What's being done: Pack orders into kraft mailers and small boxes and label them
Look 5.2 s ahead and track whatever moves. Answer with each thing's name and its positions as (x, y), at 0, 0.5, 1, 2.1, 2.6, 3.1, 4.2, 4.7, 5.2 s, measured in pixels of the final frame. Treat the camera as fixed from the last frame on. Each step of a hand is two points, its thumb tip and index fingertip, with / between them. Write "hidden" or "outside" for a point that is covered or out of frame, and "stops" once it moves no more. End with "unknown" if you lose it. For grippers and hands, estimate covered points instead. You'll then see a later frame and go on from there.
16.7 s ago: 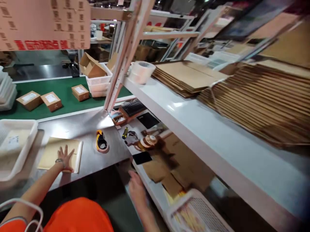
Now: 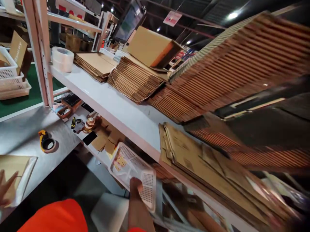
kraft padded mailer: hidden outside outside (2, 171) outside stops

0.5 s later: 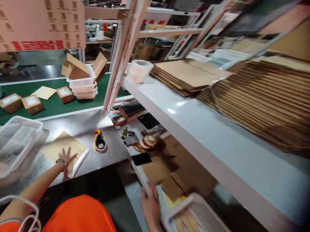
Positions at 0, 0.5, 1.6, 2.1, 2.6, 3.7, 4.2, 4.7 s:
kraft padded mailer: (65, 153) (67, 153) (70, 148) (62, 144) stops
white shipping label: (13, 147) (13, 147) hidden hidden (44, 155) (71, 155) (71, 154) (71, 152)
right hand: (143, 188)/(144, 182) (75, 167)/(79, 159) (74, 157)/(84, 147) (62, 151)/(70, 145) (56, 154)/(63, 158) (81, 164)/(80, 164) stops

